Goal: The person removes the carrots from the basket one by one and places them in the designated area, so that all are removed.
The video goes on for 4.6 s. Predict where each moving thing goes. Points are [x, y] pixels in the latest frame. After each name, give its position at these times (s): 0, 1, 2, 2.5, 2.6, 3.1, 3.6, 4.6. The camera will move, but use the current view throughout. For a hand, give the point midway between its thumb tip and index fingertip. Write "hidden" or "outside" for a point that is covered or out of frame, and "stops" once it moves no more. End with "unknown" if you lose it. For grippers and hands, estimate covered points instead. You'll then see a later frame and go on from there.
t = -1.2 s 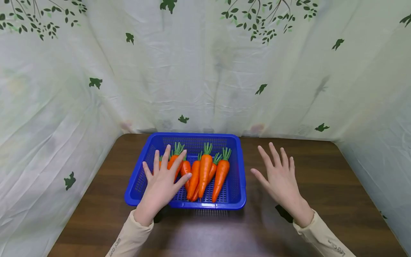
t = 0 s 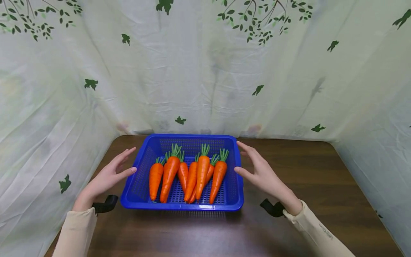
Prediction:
orange carrot with green top: [202, 173] [202, 173] [202, 173] [202, 173] [202, 173] [202, 173] [202, 172] [213, 164]
left hand: [130, 158] [136, 161] stops
right hand: [229, 155] [209, 157] [200, 159] [197, 161] [197, 161] [193, 163] [192, 164] [203, 155]

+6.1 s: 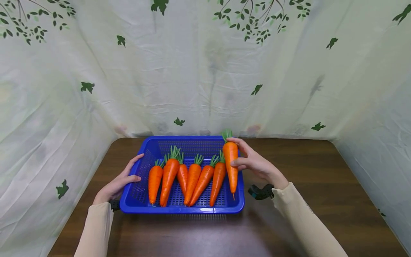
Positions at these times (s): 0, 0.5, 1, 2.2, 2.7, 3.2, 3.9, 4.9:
orange carrot with green top: [232, 162] [241, 159] [248, 158] [259, 160] [258, 161] [256, 163] [255, 164] [250, 164]
right hand: [223, 151] [233, 149] [240, 148] [251, 150] [251, 152] [248, 156] [246, 156] [243, 156]

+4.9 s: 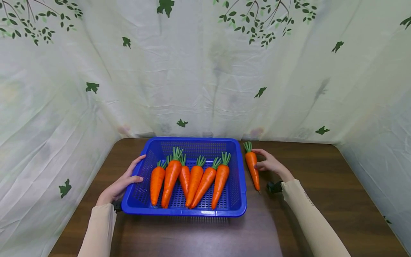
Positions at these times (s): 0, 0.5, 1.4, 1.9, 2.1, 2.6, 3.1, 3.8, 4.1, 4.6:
right hand: [246, 158] [251, 158] [250, 155] [251, 154] [250, 154] [249, 143] [237, 143] [220, 154] [216, 158] [211, 163]

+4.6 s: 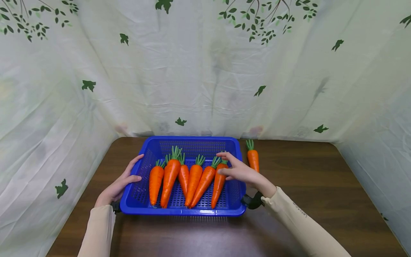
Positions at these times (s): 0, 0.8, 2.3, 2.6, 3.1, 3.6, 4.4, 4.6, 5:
orange carrot with green top: [220, 181] [220, 181] [210, 178] [210, 177] [212, 175] [220, 171] [242, 165] [246, 164] [252, 163]
right hand: [211, 162] [208, 166] [205, 171] [203, 170] [203, 166] [211, 164] [234, 156] [238, 155] [245, 154]

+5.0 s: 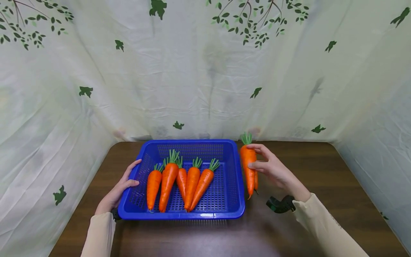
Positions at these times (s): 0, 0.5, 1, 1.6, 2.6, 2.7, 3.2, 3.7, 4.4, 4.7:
orange carrot with green top: [249, 165] [259, 163] [263, 162] [266, 162] [266, 166] stops
right hand: [242, 156] [252, 153] [256, 154] [259, 154] [260, 161] [259, 161] [257, 160] [256, 160] [257, 158] [259, 157]

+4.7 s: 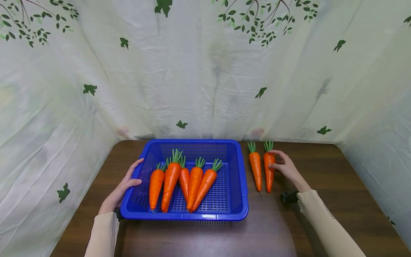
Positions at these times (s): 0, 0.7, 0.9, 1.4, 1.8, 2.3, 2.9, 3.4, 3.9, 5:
right hand: [263, 158] [263, 149] [258, 148] [243, 150] [232, 153] [218, 157] [208, 163] [205, 165] [203, 168] [199, 172]

